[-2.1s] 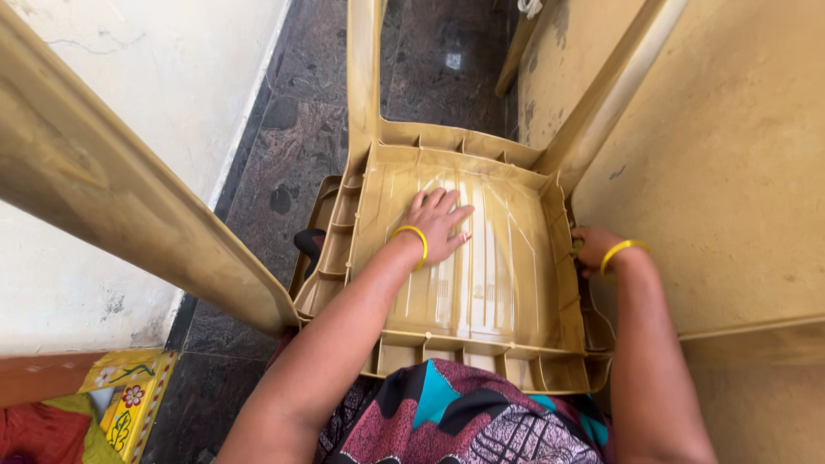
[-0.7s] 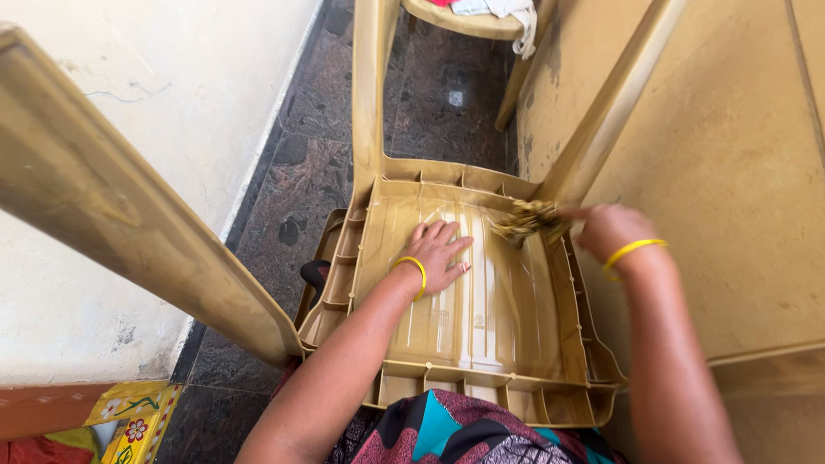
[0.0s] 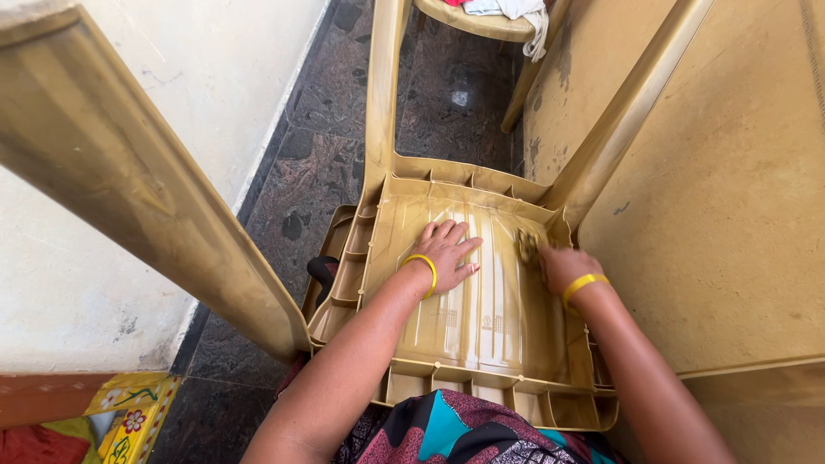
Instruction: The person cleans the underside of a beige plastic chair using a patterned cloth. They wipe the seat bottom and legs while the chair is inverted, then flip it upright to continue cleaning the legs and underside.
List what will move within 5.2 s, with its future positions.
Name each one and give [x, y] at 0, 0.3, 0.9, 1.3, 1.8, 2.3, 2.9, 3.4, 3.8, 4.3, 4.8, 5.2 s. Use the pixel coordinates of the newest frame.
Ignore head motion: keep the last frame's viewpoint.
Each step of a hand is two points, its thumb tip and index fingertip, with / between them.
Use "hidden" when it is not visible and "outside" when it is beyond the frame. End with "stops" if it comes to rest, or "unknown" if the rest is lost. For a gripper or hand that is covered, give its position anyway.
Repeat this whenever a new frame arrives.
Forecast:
yellow and black patterned cloth: [528, 247] [538, 345] [539, 237] [399, 248] [538, 244] [486, 288] [398, 279] [371, 294] [521, 346] [458, 229] [434, 205] [412, 189]
left hand: [476, 267]/[480, 239] [475, 264]/[479, 236] [401, 227]/[375, 194] [383, 206]/[372, 194] [390, 223]/[375, 194] [387, 222]/[375, 191] [385, 209]/[372, 189] [384, 207]/[373, 185] [386, 210]/[374, 185] [384, 208]/[375, 189] [383, 215]/[378, 190] [456, 231]/[464, 187]
right hand: [551, 267]/[547, 262] [571, 353]/[557, 357] [502, 266]/[531, 241] [413, 285]/[398, 258] [530, 264]/[535, 262] [498, 271]/[494, 264] [408, 285]/[407, 266] [389, 327]/[371, 330] [559, 358]/[558, 366] [485, 210]/[472, 194] [519, 215]/[513, 205] [516, 207]/[512, 197]

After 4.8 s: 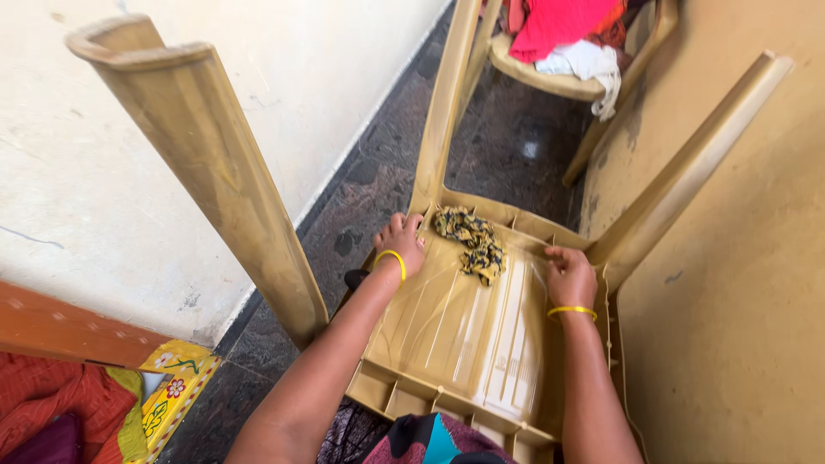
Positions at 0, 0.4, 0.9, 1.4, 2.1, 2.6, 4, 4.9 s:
yellow and black patterned cloth: [470, 241] [452, 222] [495, 228] [437, 204] [520, 218] [510, 213] [434, 196] [406, 218]
left hand: [421, 242]/[420, 219] [488, 269]/[502, 229] [501, 226]/[493, 220] [478, 220]/[465, 213] [529, 216]/[516, 214] [506, 212]/[508, 202] [431, 230]/[433, 208] [404, 205]/[402, 207]
right hand: [554, 264]/[549, 253] [551, 256]/[549, 245] [550, 257]/[545, 250] [549, 259]/[544, 254] [552, 260]/[546, 255] [549, 261]/[543, 257] [535, 265]/[531, 261] [533, 269]/[531, 263]

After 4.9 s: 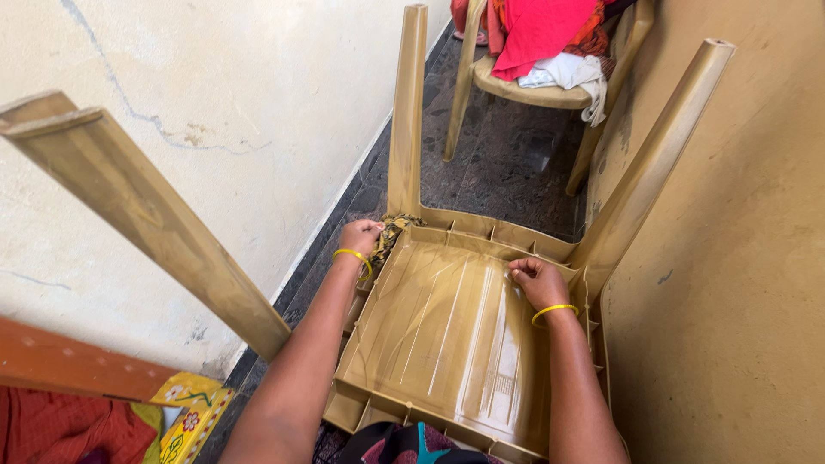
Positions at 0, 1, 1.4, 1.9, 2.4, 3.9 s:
yellow and black patterned cloth: [389, 235] [389, 244] [377, 257] [382, 255] [407, 248] [458, 277]
left hand: [382, 222]/[382, 224] [379, 242]/[380, 241] [368, 252]/[360, 242] [369, 275]/[372, 270] [383, 241]/[396, 237] [428, 249]/[419, 222]

